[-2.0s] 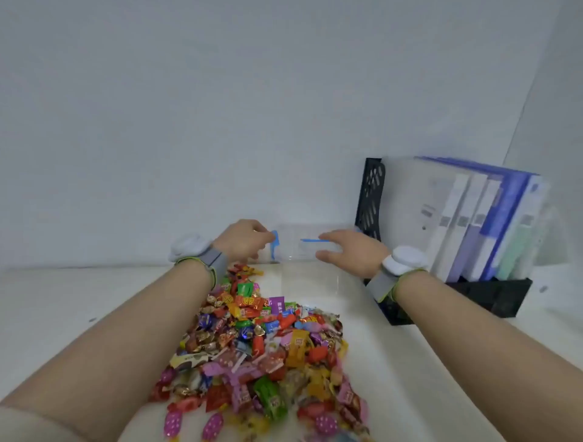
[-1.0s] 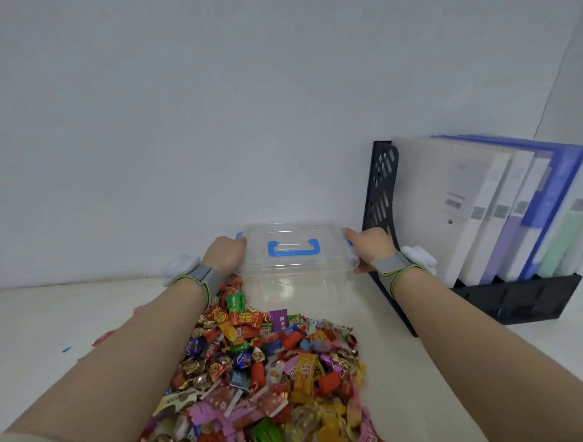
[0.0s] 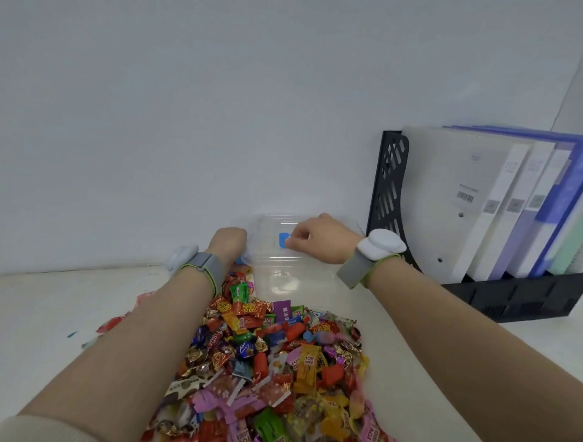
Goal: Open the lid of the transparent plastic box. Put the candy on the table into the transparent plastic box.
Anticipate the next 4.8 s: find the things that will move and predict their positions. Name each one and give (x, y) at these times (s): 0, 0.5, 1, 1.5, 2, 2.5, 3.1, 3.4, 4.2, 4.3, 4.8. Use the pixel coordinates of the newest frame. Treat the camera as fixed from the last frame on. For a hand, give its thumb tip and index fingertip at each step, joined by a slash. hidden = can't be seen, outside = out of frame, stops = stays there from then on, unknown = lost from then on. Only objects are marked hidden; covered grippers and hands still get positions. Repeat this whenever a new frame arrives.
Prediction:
transparent plastic box with blue latches: (302, 267) (308, 266) (297, 245) (260, 232) (187, 224) (181, 236) (177, 233) (161, 239) (173, 259) (165, 263) (99, 261)
transparent lid with blue handle: (302, 239) (317, 231) (338, 188) (364, 247) (324, 231) (320, 251) (320, 284) stops
handful of wrapped candies: hidden hidden hidden hidden hidden hidden hidden (225, 308) (173, 244) (162, 278) hidden
left hand: (241, 233)/(242, 237) (255, 237)/(263, 248) (245, 236)/(242, 234) (187, 234)/(187, 229) (103, 226)/(105, 219) (91, 261)/(97, 257) (81, 265)/(84, 267) (58, 278)/(56, 280) (72, 275)/(85, 257) (70, 280)/(68, 283) outside
right hand: (287, 237)/(299, 246) (294, 219)/(320, 240) (334, 173)/(351, 207) (345, 233)/(365, 253) (288, 259)/(329, 246) (291, 301)/(309, 267) (190, 335)/(222, 295) (215, 323)/(229, 299) (143, 242)/(169, 225) (137, 251)/(166, 225) (179, 310)/(194, 315)

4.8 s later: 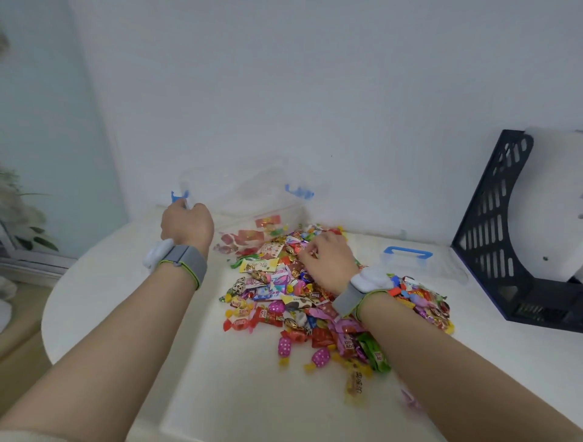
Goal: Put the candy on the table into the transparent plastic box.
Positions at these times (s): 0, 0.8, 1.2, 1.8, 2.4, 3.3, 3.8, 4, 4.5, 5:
transparent plastic box with blue latches: (244, 205) (233, 220) (242, 224) stops
handful of wrapped candies: (312, 249) (289, 257) (301, 225) hidden hidden hidden hidden hidden hidden hidden
handful of wrapped candies: hidden hidden hidden hidden (292, 260) (272, 177) hidden hidden hidden hidden
handful of wrapped candies: hidden hidden hidden hidden (322, 240) (327, 238) (328, 220) (298, 184) hidden hidden
left hand: (196, 212)/(199, 219) (197, 224)/(195, 228) (212, 226)/(189, 224) (253, 197)/(250, 202) (318, 271)/(306, 261) (276, 155)/(265, 152) (245, 194)/(233, 210) (234, 195)/(233, 209) (236, 203)/(239, 207) (301, 278)/(294, 259)
right hand: (305, 248)/(311, 256) (277, 265)/(291, 257) (290, 218)/(303, 229) (252, 178)/(262, 200) (310, 246)/(317, 234) (316, 239)/(325, 237) (339, 208)/(335, 215) (309, 170)/(307, 174) (249, 178)/(256, 200) (311, 213)/(312, 219)

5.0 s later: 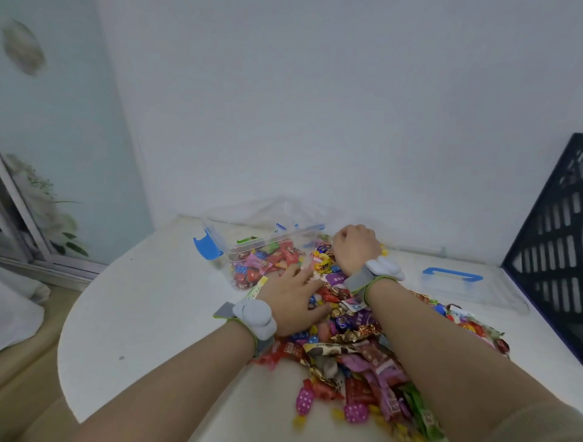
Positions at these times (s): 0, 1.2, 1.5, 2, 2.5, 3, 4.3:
handful of wrapped candies: (305, 290) (304, 228) (279, 180) hidden hidden hidden hidden
handful of wrapped candies: (340, 242) (354, 222) (327, 182) (287, 201) hidden hidden hidden
handful of wrapped candies: hidden hidden hidden hidden hidden (361, 248) (299, 185)
left hand: (331, 304)/(322, 280) (316, 217)/(318, 221) (274, 156)/(279, 159) (270, 210)/(262, 222) (292, 187)/(297, 184) (354, 262)/(346, 247) (276, 205)/(274, 198)
right hand: (342, 229)/(342, 235) (355, 207)/(356, 223) (330, 164)/(334, 184) (283, 181)/(286, 198) (327, 194)/(317, 196) (351, 250)/(357, 244) (288, 180)/(293, 188)

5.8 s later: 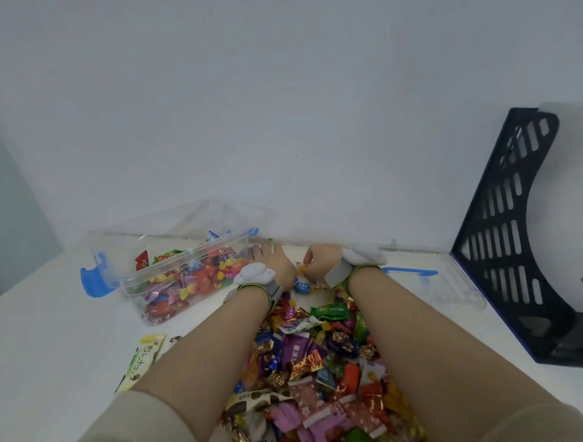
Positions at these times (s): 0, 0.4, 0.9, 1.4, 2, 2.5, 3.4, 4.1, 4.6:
handful of wrapped candies: (304, 266) (306, 267) (312, 259) (319, 240) (231, 179) hidden hidden hidden hidden
handful of wrapped candies: hidden hidden (295, 269) (293, 250) (190, 187) hidden hidden hidden hidden
handful of wrapped candies: hidden hidden hidden hidden hidden hidden (255, 307) (243, 241) hidden
handful of wrapped candies: hidden hidden hidden hidden hidden hidden (284, 294) (280, 231) (197, 218)
left hand: (282, 259)/(272, 244) (282, 259)/(285, 249) (299, 268)/(290, 262) (294, 241)/(288, 251) (186, 169)/(190, 196) (165, 209)/(183, 204) (272, 311)/(259, 291) (251, 236)/(247, 239) (179, 203)/(181, 206)
right hand: (305, 266)/(307, 263) (311, 269)/(312, 257) (316, 260)/(319, 255) (324, 247)/(329, 245) (230, 172)/(239, 175) (206, 197)/(208, 201) (272, 288)/(284, 289) (273, 226)/(282, 245) (188, 211)/(196, 209)

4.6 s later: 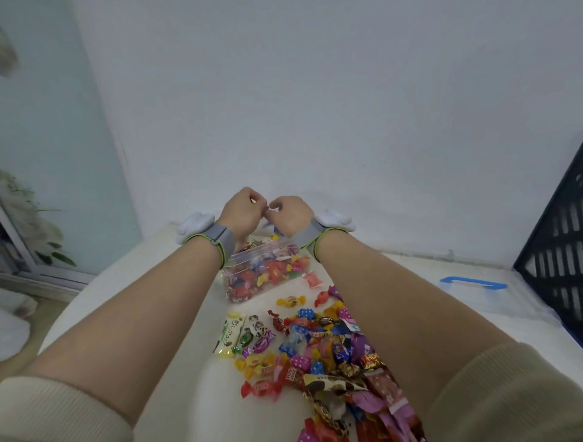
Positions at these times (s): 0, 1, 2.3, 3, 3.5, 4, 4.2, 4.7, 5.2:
handful of wrapped candies: hidden (328, 295) (275, 206) hidden hidden hidden hidden hidden hidden
handful of wrapped candies: hidden hidden hidden hidden (337, 332) (337, 326) (333, 315) (296, 213) (253, 233)
handful of wrapped candies: hidden hidden hidden hidden (379, 312) (367, 281) (362, 269) (349, 236) (280, 186)
left hand: (263, 201)/(262, 204) (323, 323)/(310, 301) (242, 217)/(237, 232) (339, 289)/(335, 276) (364, 342)/(351, 317) (350, 323)/(340, 319) (345, 313)/(338, 312) (308, 210)/(305, 216) (261, 209)/(251, 212)
right hand: (268, 208)/(271, 207) (322, 294)/(329, 295) (275, 184)/(268, 204) (361, 262)/(364, 267) (366, 312)/(372, 298) (370, 302)/(383, 307) (370, 294)/(388, 316) (361, 211)/(363, 236) (295, 163)/(280, 184)

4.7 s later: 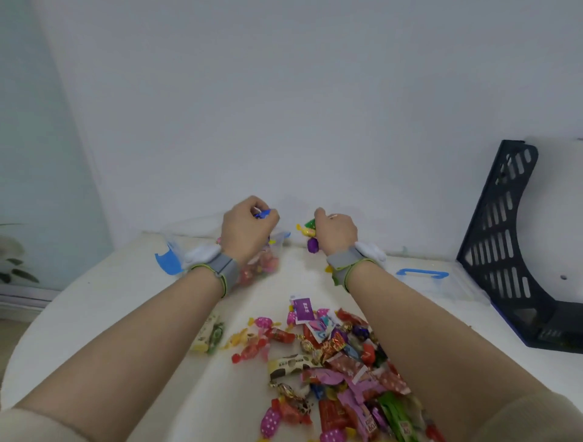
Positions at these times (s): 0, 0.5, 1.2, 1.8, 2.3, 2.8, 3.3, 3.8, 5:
transparent plastic box with blue latches: (223, 246) (223, 246) (250, 262) (322, 258) (334, 262) stops
handful of wrapped candies: (262, 214) (224, 235) hidden hidden hidden hidden hidden hidden hidden
handful of wrapped candies: (311, 234) (249, 191) hidden hidden hidden hidden hidden hidden hidden
handful of wrapped candies: hidden hidden hidden hidden hidden (354, 325) (359, 312) (344, 203) hidden
handful of wrapped candies: hidden hidden hidden hidden hidden (390, 319) (392, 314) (373, 211) hidden
left hand: (273, 211)/(271, 217) (231, 213)/(223, 216) (212, 236)/(222, 217) (290, 224)/(297, 212) (353, 301)/(352, 290) (374, 342)/(364, 310) (365, 315)/(361, 304) (351, 200)/(343, 195) (375, 357)/(363, 312)
right hand: (321, 212)/(323, 234) (261, 171)/(248, 189) (266, 218)/(273, 226) (341, 222)/(346, 232) (385, 246)/(382, 254) (376, 327)/(384, 304) (380, 307)/(399, 313) (370, 187)/(377, 213) (370, 313)/(374, 301)

